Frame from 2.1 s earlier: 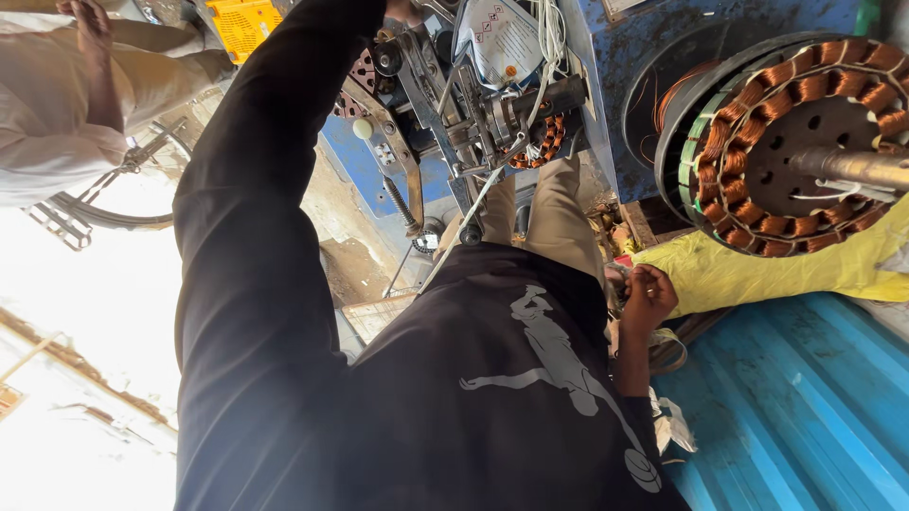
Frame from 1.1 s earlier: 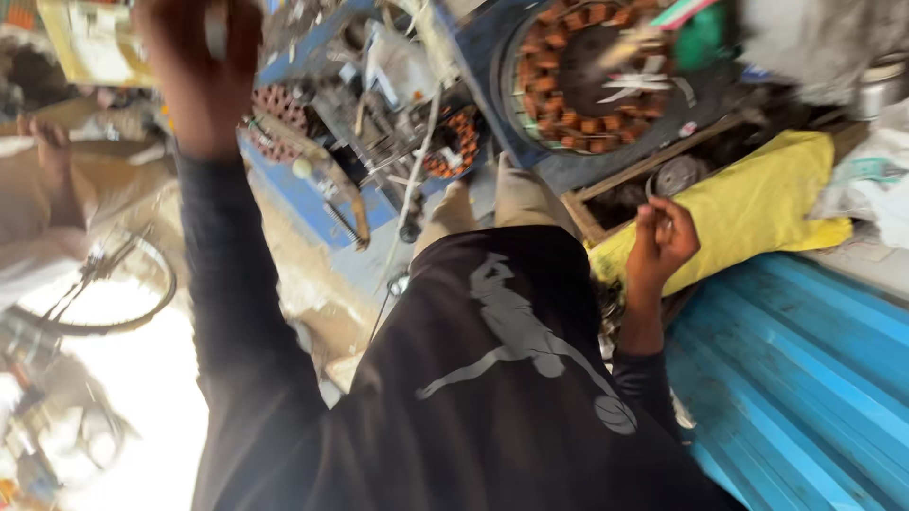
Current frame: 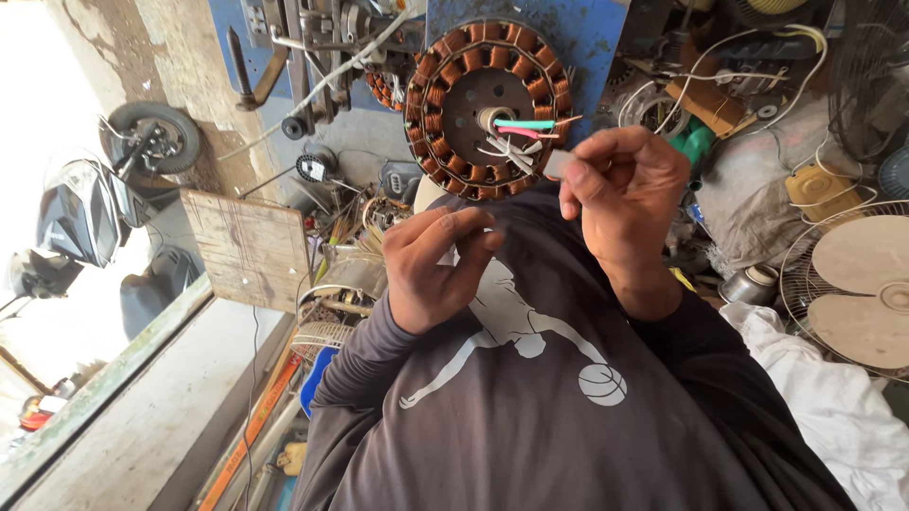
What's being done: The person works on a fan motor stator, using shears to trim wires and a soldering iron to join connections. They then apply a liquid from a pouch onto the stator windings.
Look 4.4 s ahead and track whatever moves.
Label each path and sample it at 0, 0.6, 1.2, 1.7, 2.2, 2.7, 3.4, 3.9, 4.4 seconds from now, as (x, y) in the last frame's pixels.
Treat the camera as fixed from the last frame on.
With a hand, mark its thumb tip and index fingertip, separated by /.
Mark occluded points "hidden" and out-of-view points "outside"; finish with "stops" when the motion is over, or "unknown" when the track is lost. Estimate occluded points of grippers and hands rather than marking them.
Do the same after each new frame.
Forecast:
orange-handled scissors: (521, 180) (521, 180) (505, 180) (537, 205) (451, 291) (511, 266) (495, 226) (523, 213) (520, 265)
small white insulation paper piece: (558, 165) (449, 241) (353, 239) (364, 251) (433, 234) (449, 221) (461, 213) (488, 219) (451, 212)
left hand: (497, 230)/(488, 216) (438, 236)/(449, 233) (334, 232)/(352, 236) (352, 248)/(367, 245) (417, 228)/(427, 230) (435, 221)/(448, 224) (442, 263)/(441, 249) (461, 236)/(460, 227) (432, 210)/(442, 215)
right hand: (572, 165)/(586, 152) (536, 185)/(543, 179) (510, 174)/(545, 137) (523, 202)/(549, 189) (440, 319)/(448, 271) (518, 287)/(505, 256) (486, 243)/(498, 196) (496, 224)/(521, 180) (529, 290)/(514, 244)

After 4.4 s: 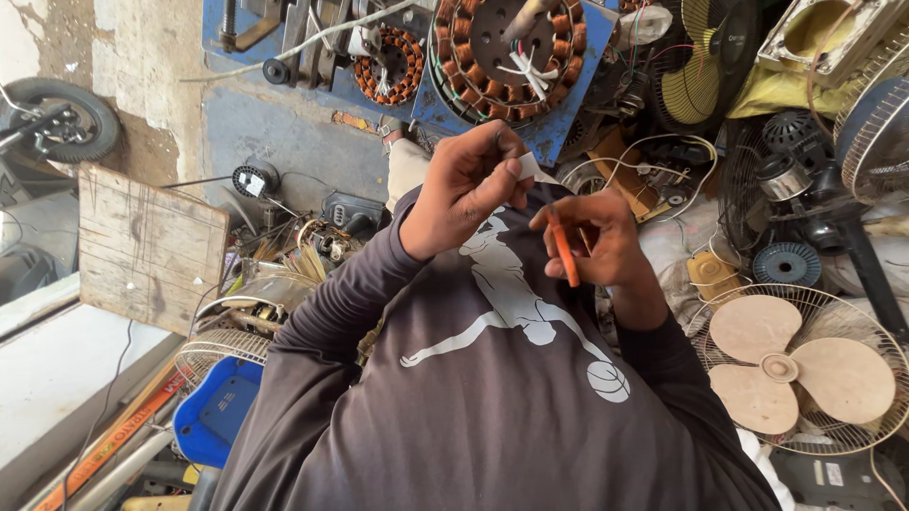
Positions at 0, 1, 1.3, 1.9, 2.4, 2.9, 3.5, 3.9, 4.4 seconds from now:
orange-handled scissors: (557, 233) (542, 210) (538, 213) (536, 208) (539, 208) stops
small white insulation paper piece: (527, 166) (531, 154) (526, 152) (523, 145) stops
left hand: (516, 158)/(510, 171) (519, 156)/(516, 160) (510, 153)/(511, 164) (506, 147)/(511, 158) stops
right hand: (544, 266)/(538, 224) (523, 247)/(523, 211) (518, 242)/(518, 208) (516, 236)/(512, 203) (518, 234)/(524, 217) (524, 244)/(518, 211) (521, 239)/(524, 213) (522, 242)/(531, 214) (542, 250)/(531, 214)

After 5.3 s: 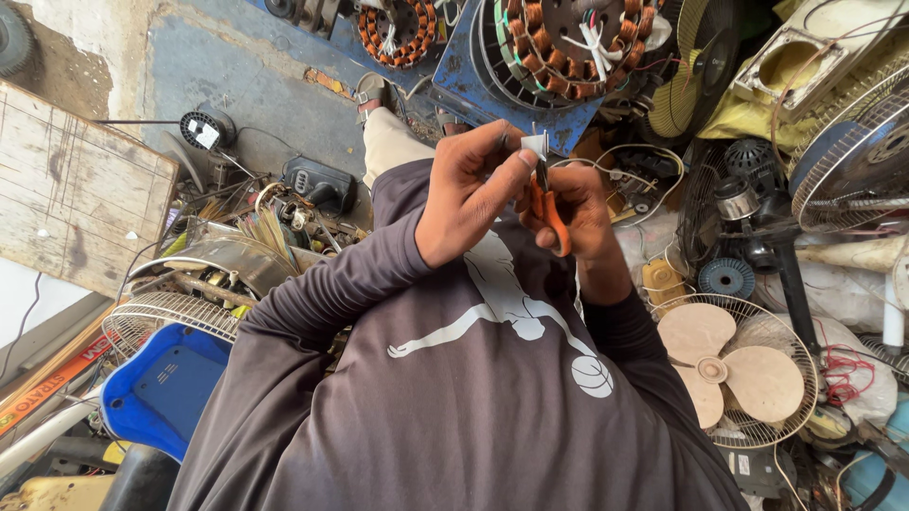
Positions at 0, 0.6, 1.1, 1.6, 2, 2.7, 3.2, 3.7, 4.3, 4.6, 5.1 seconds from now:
copper-wound fan stator with shaft and coloured leads: (579, 24) (579, 24) (579, 24) (579, 24) (579, 24) (579, 24) (579, 24) (579, 24) outside outside outside
orange-handled scissors: (545, 199) (524, 201) (514, 206) (588, 154) (571, 179) hidden hidden hidden hidden hidden hidden
small white insulation paper piece: (534, 146) (516, 141) (481, 135) (449, 147) (501, 148) (599, 148) (617, 128) (634, 108) (640, 106) (637, 100) (642, 92)
white tying string: hidden hidden hidden hidden hidden (667, 192) (709, 132) (751, 72) (747, 79) (748, 84) (748, 91)
left hand: (527, 152)/(522, 170) (509, 150)/(518, 157) (478, 145)/(490, 146) (443, 150)/(429, 153) (491, 177)/(499, 166) (583, 158)/(591, 139) (592, 128)/(610, 124) (606, 132)/(619, 122) (624, 128)/(643, 100) (624, 122)/(643, 98) (630, 107)/(639, 91)
right hand: (545, 243)/(521, 203) (515, 239)/(504, 208) (511, 247)/(500, 198) (571, 160)/(605, 145) (552, 180)/(573, 181) (589, 157)/(610, 148) (626, 142)/(657, 131) (648, 123)/(649, 99) (646, 127)/(651, 96) (645, 127)/(645, 94) (650, 127)/(644, 89)

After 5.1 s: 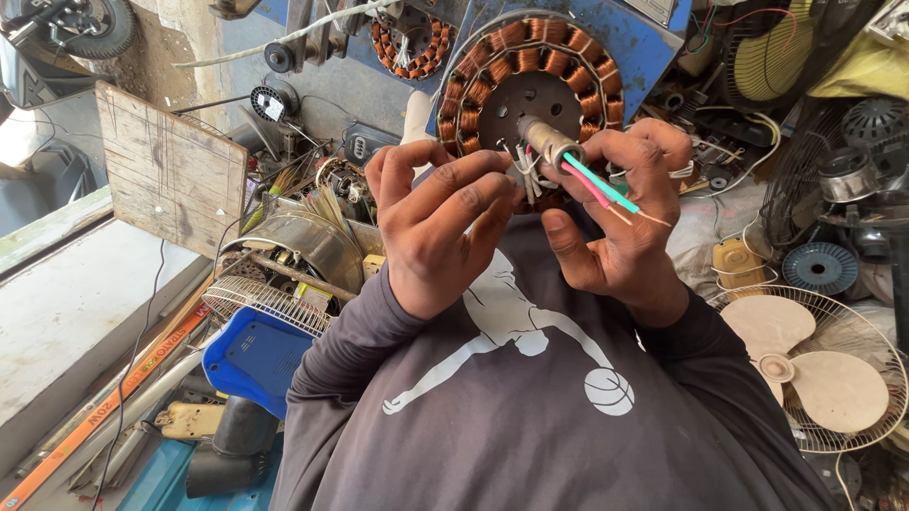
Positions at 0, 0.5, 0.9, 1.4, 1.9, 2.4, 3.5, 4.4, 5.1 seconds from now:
copper-wound fan stator with shaft and coloured leads: (530, 114) (527, 112) (524, 109) (519, 112) (520, 111) (517, 109) (519, 114) (517, 115) (543, 130)
small white insulation paper piece: (520, 176) (514, 183) (509, 181) (509, 185) (510, 182) (511, 181) (515, 187) (513, 203) (513, 203)
white tying string: (682, 172) (676, 176) (670, 173) (664, 174) (664, 168) (662, 161) (669, 167) (672, 166) hidden
left hand: (513, 190)/(506, 181) (497, 182)/(499, 165) (498, 178)/(491, 156) (495, 186)/(497, 170) (498, 187)/(492, 169) (493, 186)/(496, 169) (502, 194)/(501, 175) (492, 187)/(479, 166) (583, 183)/(626, 93)
right hand: (539, 213)/(547, 157) (555, 208)/(547, 159) (547, 208)/(543, 164) (538, 200)/(540, 163) (534, 193)/(540, 156) (553, 191)/(540, 156) (553, 193)/(539, 156) (556, 195)/(551, 159) (584, 212)/(595, 186)

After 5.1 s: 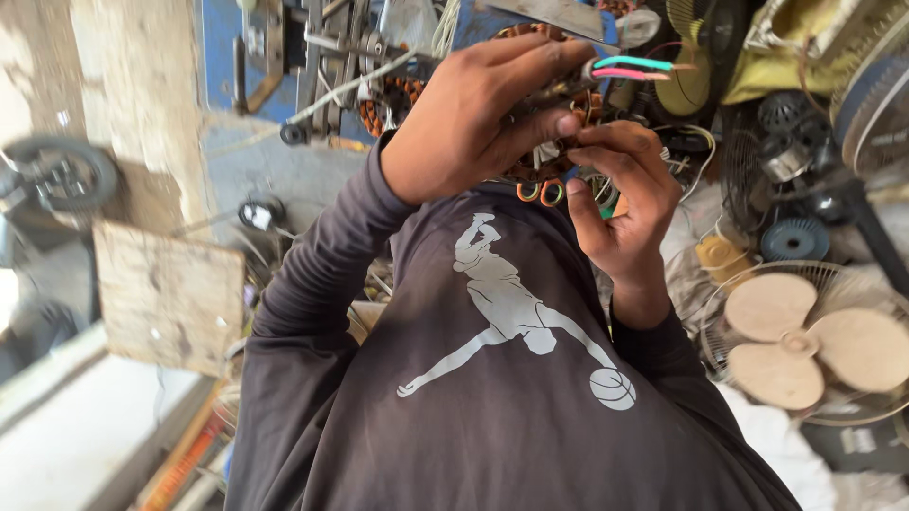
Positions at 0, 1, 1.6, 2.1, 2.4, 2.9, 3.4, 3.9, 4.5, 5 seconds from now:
copper-wound fan stator with shaft and coloured leads: (528, 105) (480, 151) (487, 129) (468, 143) (481, 169) (586, 216) (584, 206) (573, 152) (590, 80) (580, 77)
white tying string: hidden hidden hidden hidden hidden (619, 281) (626, 265) (625, 202) (644, 93) (618, 104)
left hand: (571, 125)/(581, 53) (465, 182)/(482, 123) (472, 164)/(483, 81) (458, 142)/(491, 59) (444, 20)/(482, 63) (515, 210)/(598, 199) (527, 181)/(600, 218) (500, 111)/(600, 163) (513, 86)/(618, 136) (562, 152)/(582, 130)
right hand: (574, 177)/(576, 152) (469, 153)/(542, 149) (464, 152)/(565, 155) (472, 168)/(511, 138) (482, 230)/(480, 212) (635, 248)/(633, 269) (637, 224)/(633, 255) (630, 159)/(627, 188) (633, 60)/(636, 84) (606, 67)/(612, 91)

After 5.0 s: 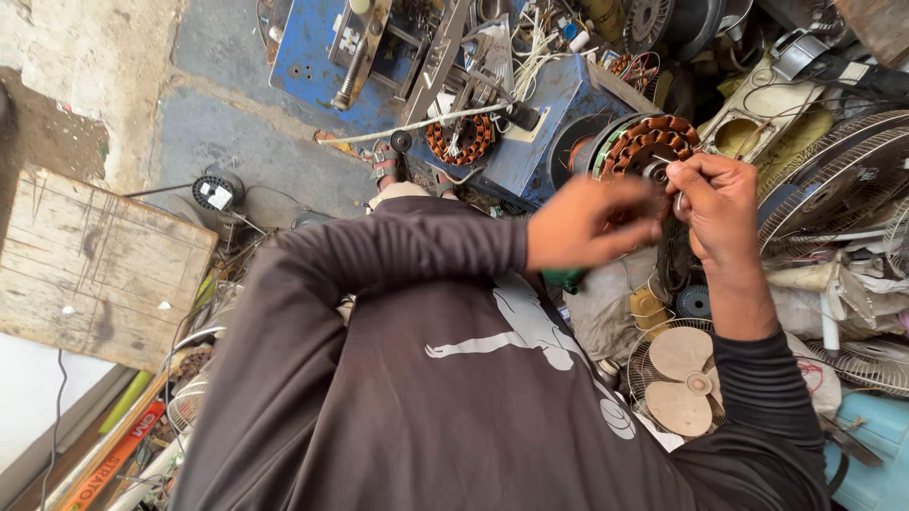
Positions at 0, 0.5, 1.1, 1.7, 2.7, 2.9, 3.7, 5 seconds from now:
copper-wound fan stator with shaft and coloured leads: (650, 168) (648, 173) (646, 170) (651, 148) (643, 160) (634, 164) (630, 165) (631, 175)
white tying string: (677, 196) hidden hidden (692, 131) (670, 199) (659, 208) (642, 148) (627, 165)
left hand: (647, 226)/(662, 212) (676, 173)/(678, 162) (673, 152)/(687, 133) (663, 115)/(658, 114) (652, 140)/(657, 128) (649, 139)/(649, 131) (619, 135)/(625, 128) (593, 181)/(608, 162)
right hand: (674, 166)/(675, 185) (693, 165)/(686, 166) (691, 172)/(693, 165) (676, 151)/(699, 135) (667, 138)/(672, 128) (656, 140)/(655, 129) (661, 151)/(667, 147) (657, 180)/(639, 164)

